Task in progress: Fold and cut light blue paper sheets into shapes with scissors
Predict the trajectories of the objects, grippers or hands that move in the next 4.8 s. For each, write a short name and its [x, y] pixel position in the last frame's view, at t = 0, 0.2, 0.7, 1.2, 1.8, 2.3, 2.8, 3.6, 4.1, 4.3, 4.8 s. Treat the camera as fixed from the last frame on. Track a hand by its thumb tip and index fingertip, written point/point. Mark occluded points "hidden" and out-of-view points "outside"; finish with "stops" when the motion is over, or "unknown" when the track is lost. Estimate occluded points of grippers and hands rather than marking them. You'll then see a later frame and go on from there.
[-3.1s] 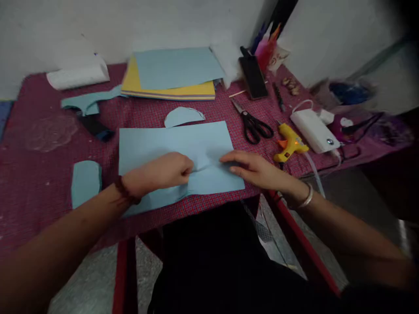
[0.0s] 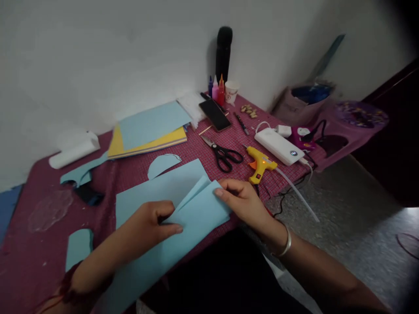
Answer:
light blue paper sheet: [164, 249] [157, 280] outside outside [175, 281] outside [162, 283] [189, 213] [159, 197] [138, 198] [190, 248]
left hand: [182, 227]/[162, 227] [179, 246]/[167, 248] [210, 233]/[207, 234] [211, 230]/[204, 243] [208, 234]/[198, 233] [137, 265]/outside [95, 207]/[101, 240] [178, 243]/[181, 249] [154, 229]/[167, 230] [141, 230]/[155, 226] [184, 275]/[193, 265]
right hand: [214, 191]/[220, 201] [209, 209]/[212, 213] [210, 226]/[222, 230] [215, 217]/[226, 226] [215, 218]/[229, 229] [211, 240]/[222, 238] [166, 254]/[169, 227] [186, 199]/[191, 189] [173, 239]/[176, 220] [168, 258]/[169, 239] [198, 189]/[201, 193]

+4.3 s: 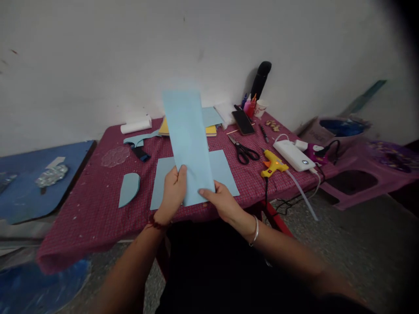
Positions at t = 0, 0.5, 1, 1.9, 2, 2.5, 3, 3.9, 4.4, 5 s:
light blue paper sheet: [190, 148] [213, 189] [213, 190] [187, 163] [177, 163] [202, 186] [210, 190] [171, 242] [183, 188] [197, 180]
left hand: [187, 167]/[191, 173] [204, 207]/[208, 210] [202, 206]/[199, 223] [181, 181]/[177, 197] [172, 179]/[172, 194] [195, 202]/[187, 217] [203, 215]/[204, 224] unknown
right hand: [199, 188]/[198, 183] [231, 148]/[229, 157] [222, 160]/[215, 161] [202, 198]/[199, 200] [204, 203]/[204, 208] [211, 170]/[210, 175] [214, 153]/[209, 152] [216, 241]/[233, 247] [235, 175]/[235, 184] [245, 174]/[228, 173]

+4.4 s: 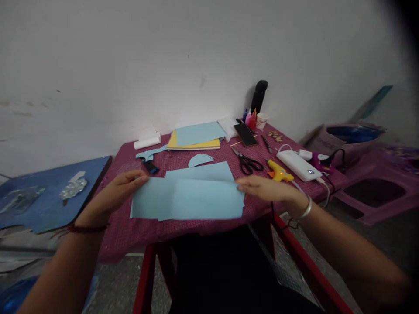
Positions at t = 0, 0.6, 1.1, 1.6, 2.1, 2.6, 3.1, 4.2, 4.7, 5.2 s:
light blue paper sheet: [189, 199] [202, 191] [201, 188] [201, 188] [201, 188] [201, 188] [203, 187] [209, 187] [220, 185] [195, 191]
light blue semicircle paper template: [200, 160] [200, 160] [187, 141] [178, 147] [199, 204] [200, 184] [211, 186] [204, 219] [212, 220] [230, 211]
left hand: [147, 178]/[144, 187] [169, 212]/[175, 212] [169, 212]/[176, 207] [171, 201]/[173, 194] [202, 225]/[204, 225] [170, 206]/[166, 198] [171, 200]/[169, 197] [174, 200]/[174, 189] [212, 198]/[204, 177] unknown
right hand: [237, 186]/[238, 195] [249, 185]/[233, 184] [202, 150]/[194, 141] [190, 154]/[191, 158] [205, 214]/[201, 200] [210, 187]/[212, 190] [212, 188]/[212, 189] [206, 225]/[202, 222] [213, 225]/[209, 222] [233, 217]/[230, 218]

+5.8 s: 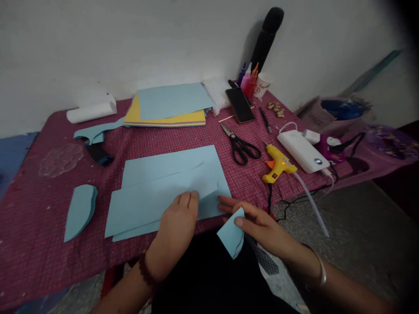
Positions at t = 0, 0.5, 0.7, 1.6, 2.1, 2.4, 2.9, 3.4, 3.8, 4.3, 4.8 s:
light blue paper sheet: [162, 201] [166, 193] [164, 193] [157, 191] [158, 190] [158, 190] [159, 191] [159, 195] [162, 193] [159, 194] [158, 194]
light blue semicircle paper template: [232, 234] [208, 242] [207, 254] [191, 236] [193, 235] [194, 235] [194, 236] [195, 236] [197, 236] [203, 193] [187, 195]
left hand: [187, 207]/[195, 198] [204, 227]/[202, 205] [205, 227]/[201, 210] [178, 216]/[184, 198] [170, 202]/[160, 218] [172, 205]/[165, 219] [165, 210]/[163, 212] [169, 226]/[180, 211] [181, 226]/[184, 211] [193, 233]/[190, 210] [190, 235]/[186, 215]
right hand: [233, 221]/[223, 209] [217, 242]/[213, 242] [216, 254]/[210, 253] [201, 234]/[196, 237] [201, 233]/[201, 239] [202, 232]/[202, 238] [201, 230]/[200, 236] [203, 229]/[201, 235] [206, 223]/[199, 228] [203, 185]/[198, 186] [184, 184]/[178, 189]

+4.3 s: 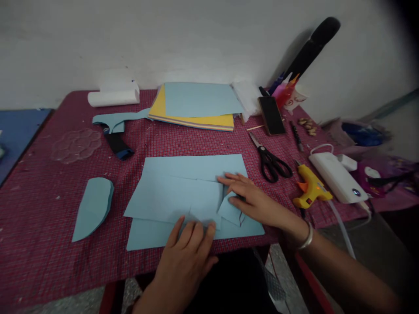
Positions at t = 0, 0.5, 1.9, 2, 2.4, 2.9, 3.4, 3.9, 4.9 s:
light blue semicircle paper template: [231, 209] [219, 211] [209, 217] [208, 215] [207, 216] [208, 216] [207, 216] [207, 215] [206, 212]
left hand: [215, 252]/[214, 225] [213, 255]/[210, 231] [206, 253]/[211, 233] stops
right hand: [231, 200]/[225, 199] [216, 198]/[209, 202] [214, 204]/[207, 208] [213, 203]/[203, 207] [211, 203]/[201, 208] [213, 205]/[201, 207] [210, 204]/[208, 205] [209, 204]/[208, 205] [224, 229]/[214, 228]

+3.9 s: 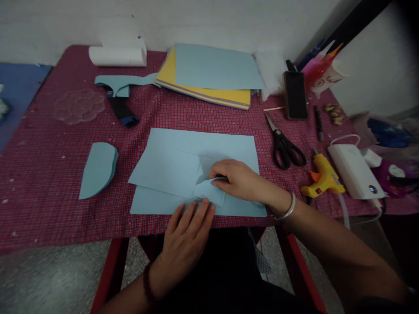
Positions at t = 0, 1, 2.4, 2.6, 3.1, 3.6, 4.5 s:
light blue paper sheet: [180, 174] [181, 175] [196, 177] [196, 175] [196, 168] [194, 183] [203, 181]
light blue semicircle paper template: [210, 192] [209, 188] [209, 188] [212, 190] [222, 188] [218, 199] [225, 193]
left hand: [206, 226]/[214, 208] [207, 226]/[215, 208] [207, 171]/[199, 163] [203, 170]/[196, 167] [228, 192]/[223, 191] [227, 205]/[217, 196] [232, 203]/[224, 199]
right hand: [214, 181]/[212, 182] [226, 206]/[216, 204] [231, 211]/[215, 204] [231, 209]/[214, 204] [249, 200]/[240, 201] [228, 219]/[228, 226] [224, 204]/[233, 225]

